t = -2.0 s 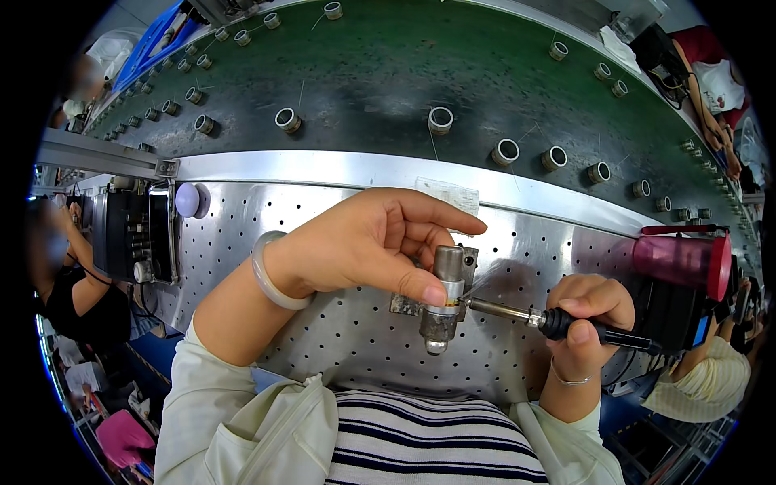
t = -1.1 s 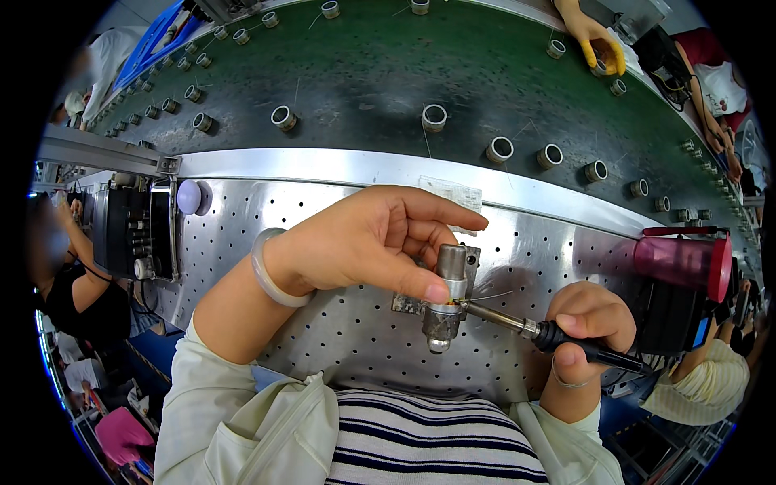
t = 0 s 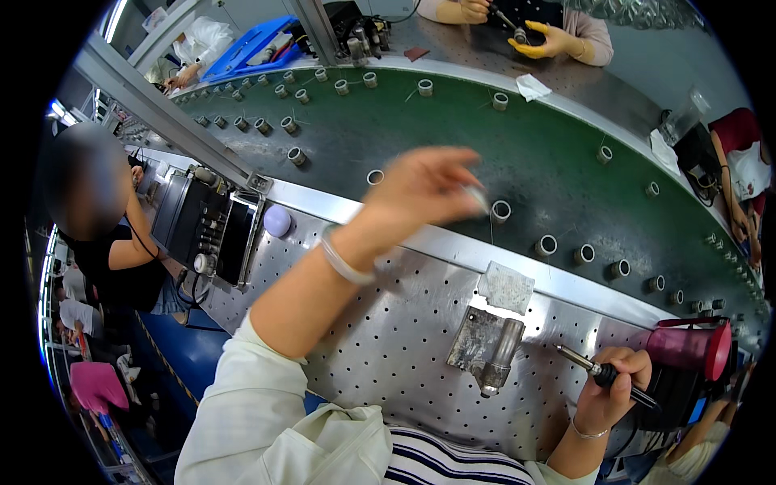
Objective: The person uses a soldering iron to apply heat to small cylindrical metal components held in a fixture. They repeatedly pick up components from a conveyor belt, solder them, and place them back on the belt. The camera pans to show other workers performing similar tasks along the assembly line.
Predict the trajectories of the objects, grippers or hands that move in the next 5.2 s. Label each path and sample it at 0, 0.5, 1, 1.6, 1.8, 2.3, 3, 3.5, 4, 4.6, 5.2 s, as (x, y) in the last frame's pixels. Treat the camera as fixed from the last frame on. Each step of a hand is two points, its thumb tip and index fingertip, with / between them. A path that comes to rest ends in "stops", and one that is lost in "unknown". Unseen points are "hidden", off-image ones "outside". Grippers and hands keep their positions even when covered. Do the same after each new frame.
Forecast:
soldering iron: (605, 375) (594, 368) (602, 373) (578, 384) (575, 388) (571, 389) (571, 388) (569, 392) (569, 393) (578, 383) (574, 387)
small metal cylinder coil: (478, 200) (308, 136) stops
small metal cylinder coil: (547, 245) (547, 245) (523, 279) (507, 348) stops
left hand: (469, 204)/(475, 161) (428, 159)/(428, 130) (513, 274)/(525, 261) (492, 336)/(524, 309) (490, 355)/(519, 323) (495, 357)/(509, 345) (484, 366)/(498, 351) (496, 353)/(532, 312) (499, 363)/(532, 311) (492, 352)/(530, 313) (497, 356)/(533, 308)
right hand: (624, 375)/(617, 366) (611, 370)/(607, 359) (619, 375)/(614, 365) (593, 385)/(592, 372) (584, 392)/(590, 374) (579, 396)/(587, 377) (576, 398)/(588, 375) (572, 402)/(585, 381) (573, 401)/(586, 381) (588, 390)/(595, 371) (581, 394)/(592, 375)

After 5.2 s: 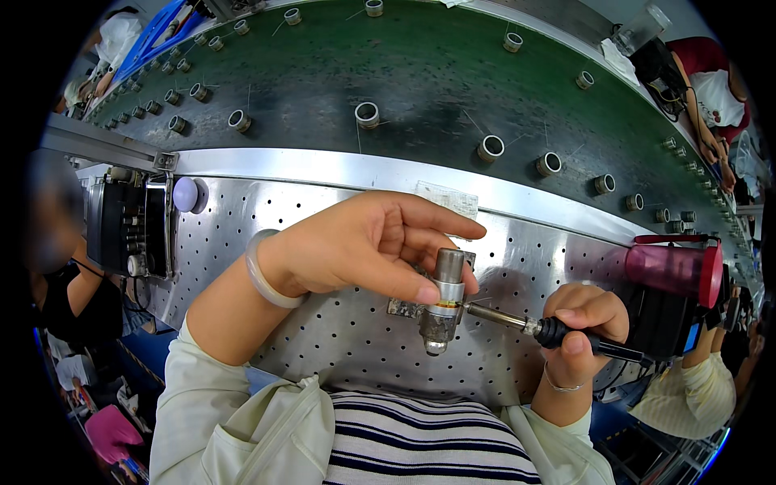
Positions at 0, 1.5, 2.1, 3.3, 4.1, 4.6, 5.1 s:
soldering iron: (550, 332) (544, 333) (519, 322) (580, 302) (583, 313) (558, 328) (557, 333)
small metal cylinder coil: (447, 295) (447, 293) (429, 284) hidden hidden hidden hidden
small metal cylinder coil: (490, 148) (490, 148) (490, 148) (462, 140) (452, 295) (453, 294) (461, 298)
left hand: (440, 304)/(484, 234) (442, 303)/(478, 230) (421, 292)/(470, 234) (458, 163)/(474, 135) (435, 271)/(476, 178) (456, 297)/(490, 230) (449, 306)/(473, 285)
right hand: (561, 342)/(572, 314) (545, 349)/(558, 319) (527, 324)/(534, 311) (603, 301)/(592, 292) (603, 313)/(599, 301) (576, 329)/(574, 315) (569, 338)/(575, 317)

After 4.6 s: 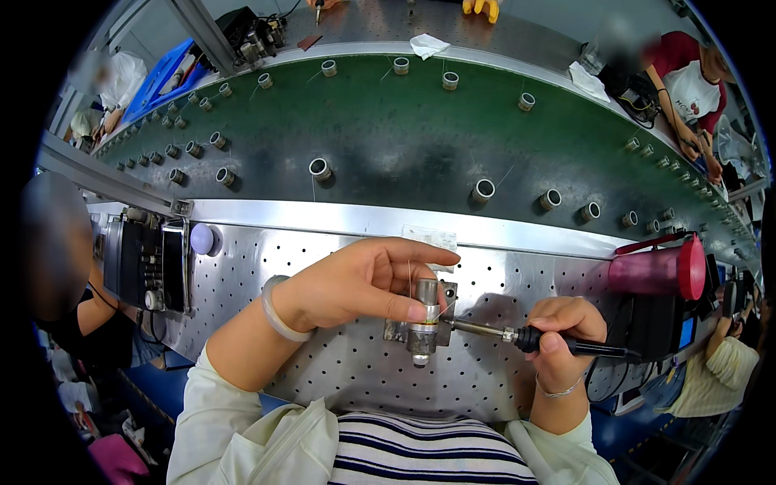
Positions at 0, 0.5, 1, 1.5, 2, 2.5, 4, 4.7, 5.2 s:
left hand: (429, 318)/(459, 261) (425, 327)/(442, 307) (416, 333)/(425, 315) unknown
right hand: (543, 336)/(543, 326) (538, 346)/(544, 327) (528, 354)/(536, 327) (522, 353)/(534, 325) (516, 354)/(530, 331) (517, 356)/(532, 333) (531, 343)/(539, 318) (523, 357)/(535, 329) (539, 345)/(547, 319)

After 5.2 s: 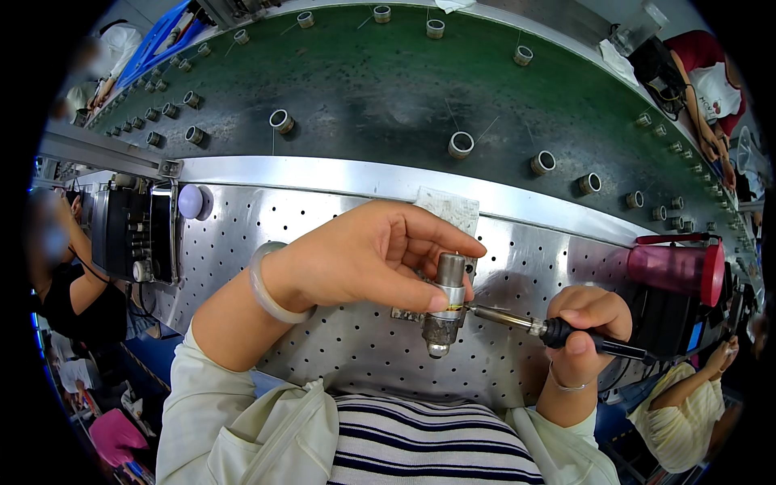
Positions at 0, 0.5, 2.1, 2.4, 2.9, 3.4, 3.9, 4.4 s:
soldering iron: (555, 332) (583, 320) (567, 328) (551, 333) stops
small metal cylinder coil: (451, 298) (270, 68) (209, 89) stops
small metal cylinder coil: (543, 162) (543, 162) (448, 294) (448, 302) (452, 302) stops
left hand: (446, 311)/(480, 251) (287, 76)/(281, 55) (440, 285)/(476, 219) (444, 304)/(478, 251) (433, 317)/(461, 287) (444, 318)/(475, 288) (430, 319)/(439, 299) (428, 320)/(438, 301)
right hand: (564, 344)/(573, 314) (605, 324)/(596, 305) (587, 331)/(584, 311) (566, 335)/(569, 317) (556, 339)/(561, 317) (554, 339)/(559, 318) (556, 346)/(563, 315) (554, 344)/(565, 312)

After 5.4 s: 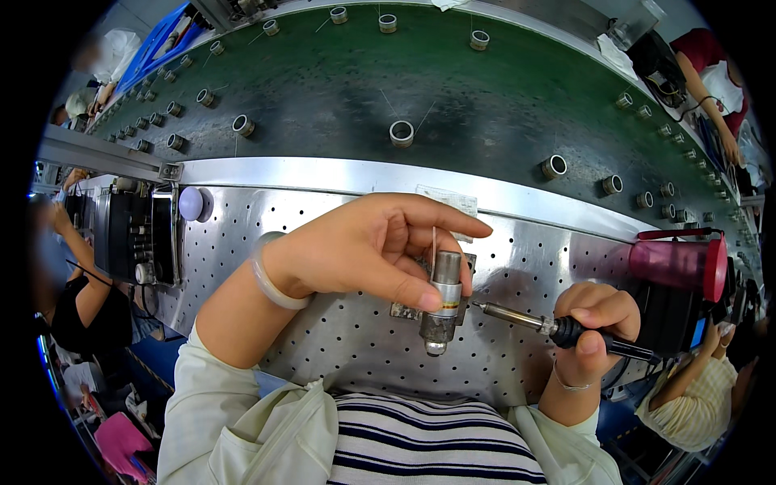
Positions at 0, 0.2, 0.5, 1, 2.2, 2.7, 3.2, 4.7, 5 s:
soldering iron: (565, 331) (563, 327) (548, 323) (549, 327) (564, 326) (582, 313) (581, 317) (559, 328) (554, 328)
small metal cylinder coil: (446, 297) (444, 297) (447, 297) (449, 295) (455, 293) (215, 76) (214, 93) stops
small metal cylinder coil: (554, 167) (554, 167) (554, 167) (554, 167) (554, 167) (554, 167) (555, 156) (462, 298) (463, 297)
left hand: (443, 313)/(488, 232) (424, 292)/(470, 237) (434, 301)/(468, 260) (435, 301)/(473, 258) (448, 303)/(482, 252) (240, 82)/(232, 69) (521, 174)/(540, 145) (453, 299)/(486, 256) (453, 313)/(489, 265)
right hand: (580, 340)/(582, 316) (576, 336)/(582, 306) (566, 335)/(567, 308) (559, 339)/(567, 309) (578, 335)/(582, 307) (610, 318)/(599, 298) (593, 314)/(592, 305) (577, 330)/(574, 310) (565, 337)/(569, 312)

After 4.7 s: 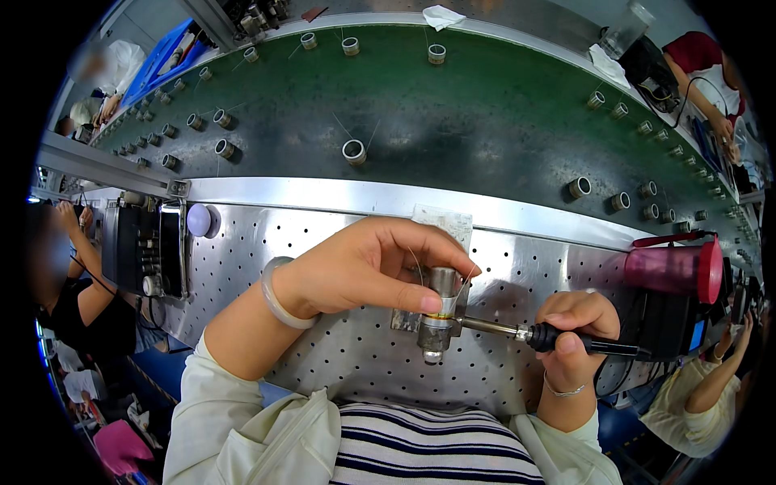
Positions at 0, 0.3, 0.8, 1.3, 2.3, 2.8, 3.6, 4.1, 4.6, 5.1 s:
soldering iron: (543, 337) (539, 337) (540, 337) (541, 339) (540, 340) (560, 334) (544, 331) (541, 336) (547, 336) (555, 329)
left hand: (440, 311)/(472, 271) (439, 324)/(473, 279) (438, 322)/(461, 295) (432, 324)/(443, 302) (440, 308)/(482, 253) (443, 321)/(483, 246) (439, 315)/(471, 273) (436, 314)/(471, 272) (443, 315)/(475, 266) (444, 304)/(479, 256)
right hand: (560, 339)/(559, 320) (549, 345)/(555, 322) (550, 346)/(556, 320) (547, 350)/(556, 321) (541, 350)/(555, 326) (573, 340)/(575, 318) (558, 338)/(561, 312) (545, 346)/(557, 321) (551, 348)/(561, 318) (576, 333)/(572, 312)

